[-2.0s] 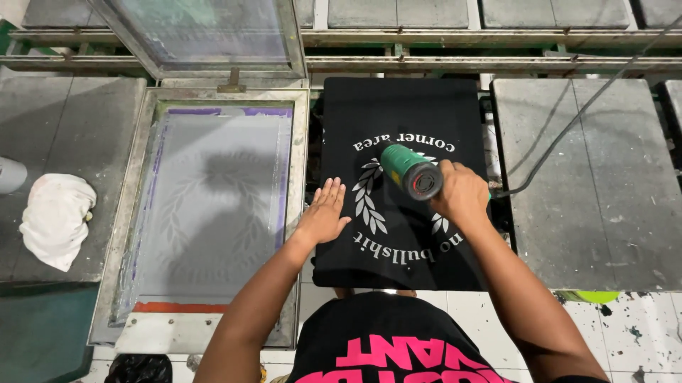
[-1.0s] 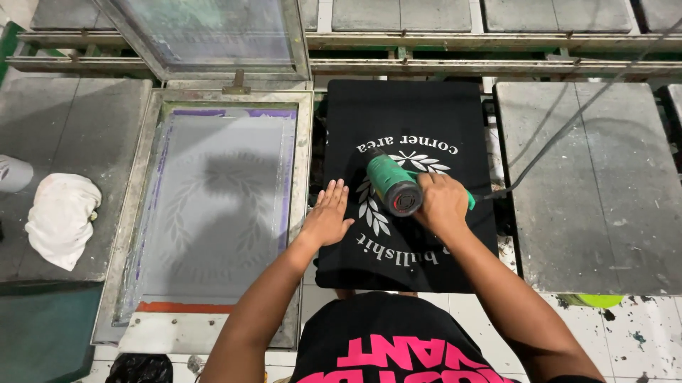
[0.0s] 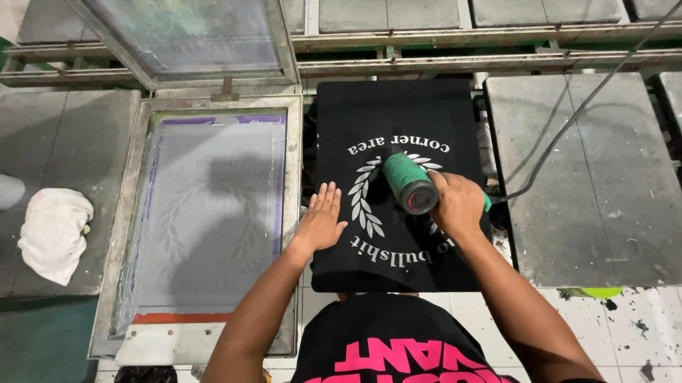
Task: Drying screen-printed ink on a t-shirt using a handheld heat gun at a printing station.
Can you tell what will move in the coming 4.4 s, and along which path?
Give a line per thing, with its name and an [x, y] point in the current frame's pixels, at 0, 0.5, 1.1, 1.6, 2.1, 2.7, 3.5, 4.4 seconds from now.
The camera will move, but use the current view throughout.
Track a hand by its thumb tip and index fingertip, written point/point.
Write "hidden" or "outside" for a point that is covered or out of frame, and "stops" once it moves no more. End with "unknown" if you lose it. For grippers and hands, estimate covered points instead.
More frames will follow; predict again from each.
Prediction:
green and black heat gun: [411, 185] [447, 187] [483, 193] [495, 191] [517, 192] [524, 220] [528, 241] [519, 258]
left hand: [346, 223]/[338, 192] [346, 223]/[339, 192] [419, 220]/[422, 190] [424, 221]/[427, 196] [427, 221]/[426, 194] stops
right hand: [431, 194]/[430, 173] [467, 195]/[466, 178] [507, 202]/[504, 186] [516, 203]/[514, 184] [535, 207]/[541, 192] [544, 231]/[544, 215] [551, 251]/[551, 237] [544, 265]/[541, 256]

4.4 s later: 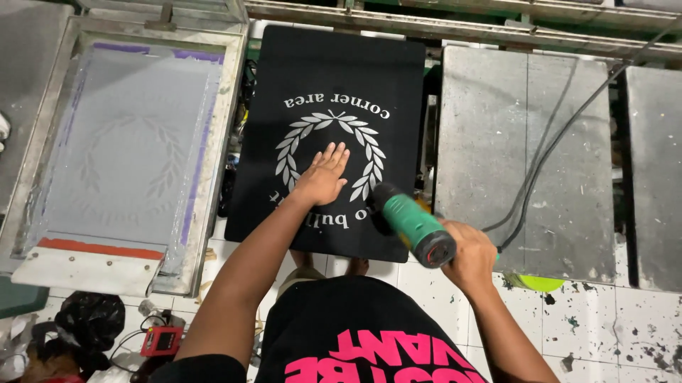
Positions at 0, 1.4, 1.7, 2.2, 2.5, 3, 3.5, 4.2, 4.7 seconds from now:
green and black heat gun: [419, 231] [419, 139] [395, 135] [340, 126] [335, 127] [365, 138] [375, 131] [385, 145] [392, 140]
left hand: [344, 180]/[347, 153] [342, 181]/[345, 153] [321, 179]/[318, 143] [255, 185]/[253, 159] [250, 186]/[249, 159] [258, 176]/[255, 149] stops
right hand: [440, 240]/[439, 231] [433, 162]/[440, 147] [414, 153]/[416, 139] [362, 142]/[360, 122] [356, 151]/[355, 121] [377, 165]/[389, 149] [384, 162]/[398, 160] [401, 161]/[416, 158] [397, 161]/[418, 156]

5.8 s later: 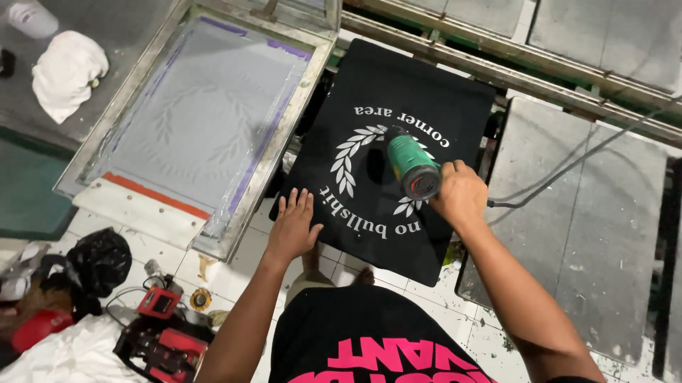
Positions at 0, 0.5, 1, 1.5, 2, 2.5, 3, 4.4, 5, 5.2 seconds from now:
green and black heat gun: [415, 169] [406, 179] [392, 182] [369, 204] [361, 207] [356, 200] [347, 196] [366, 157] [359, 156] [357, 155]
left hand: [323, 225]/[311, 196] [310, 225]/[304, 195] [291, 225]/[295, 193] [291, 223]/[288, 198] [271, 243]/[278, 215] [266, 241]/[277, 211] [271, 235]/[280, 208] [305, 193]/[304, 167] stops
right hand: [436, 190]/[447, 178] [418, 204]/[431, 189] [412, 206]/[414, 187] [392, 220]/[390, 200] [382, 223]/[380, 205] [376, 217]/[374, 199] [367, 210]/[368, 191] [391, 166]/[387, 147] [384, 164]/[379, 148] [381, 167]/[378, 149]

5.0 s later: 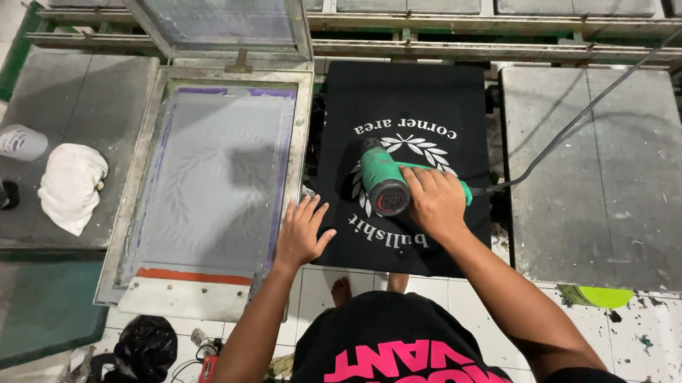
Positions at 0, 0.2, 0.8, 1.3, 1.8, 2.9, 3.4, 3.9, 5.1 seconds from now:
green and black heat gun: [387, 183] [384, 183] [400, 175] [461, 155] [520, 110] [466, 98] [438, 98] [407, 96] [375, 85]
left hand: [336, 230]/[327, 205] [336, 230]/[326, 205] [337, 231]/[328, 205] [341, 220]/[332, 195] [342, 211]/[335, 189] [341, 217]/[335, 194] [340, 217]/[333, 194] [337, 215]/[329, 194] [335, 215]/[327, 195]
right hand: [414, 184]/[404, 169] [413, 187]/[403, 171] [429, 181]/[420, 165] [484, 169]/[484, 153] [523, 136]/[549, 129] [466, 123]/[492, 118] [438, 124]/[461, 116] [410, 120]/[429, 113] [381, 111]/[402, 101]

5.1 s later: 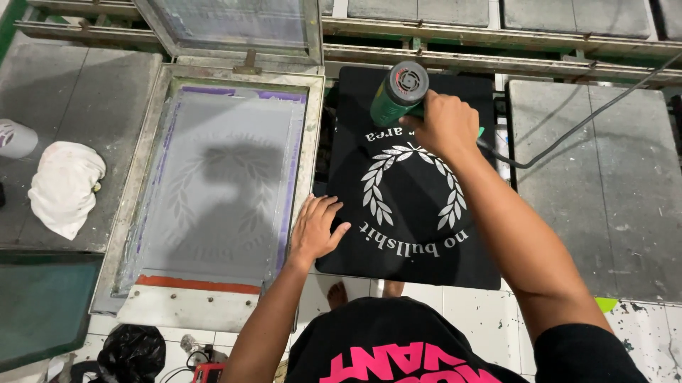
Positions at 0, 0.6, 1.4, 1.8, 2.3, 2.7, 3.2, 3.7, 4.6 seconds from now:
green and black heat gun: [401, 94] [403, 89] [430, 92] [452, 99] [485, 103] [516, 106] [535, 112] [526, 102] [427, 98]
right hand: [406, 121]/[427, 111] [408, 117]/[430, 105] [432, 120]/[455, 110] [453, 128]/[476, 118] [486, 130]/[511, 122] [514, 133]/[542, 128] [532, 139]/[562, 137] [524, 131]/[552, 126] [432, 123]/[451, 112]

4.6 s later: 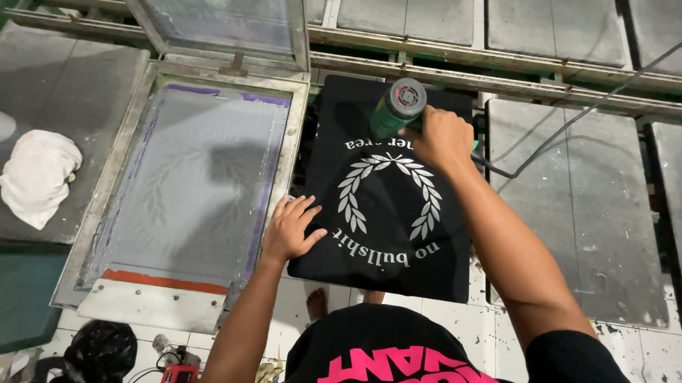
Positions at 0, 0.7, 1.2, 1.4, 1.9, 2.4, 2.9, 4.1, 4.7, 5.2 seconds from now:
green and black heat gun: [400, 109] [399, 120] [385, 130] [383, 130] [437, 141] [472, 170] [455, 157] [473, 220] [477, 222] [479, 218]
left hand: [326, 230]/[320, 208] [321, 228]/[313, 205] [318, 230]/[314, 209] [318, 230]/[314, 210] [319, 229]/[317, 210] [320, 229]/[317, 210] [321, 229]/[317, 210] [321, 232]/[316, 214] [324, 243]/[316, 224] [323, 269]/[312, 248]
right hand: [404, 134]/[423, 124] [401, 146]/[424, 136] [387, 156]/[409, 147] [385, 155]/[406, 148] [436, 166]/[459, 160] [475, 194]/[497, 190] [456, 180]/[479, 177] [473, 247]/[498, 250] [478, 246]/[500, 244] [484, 246]/[505, 240]

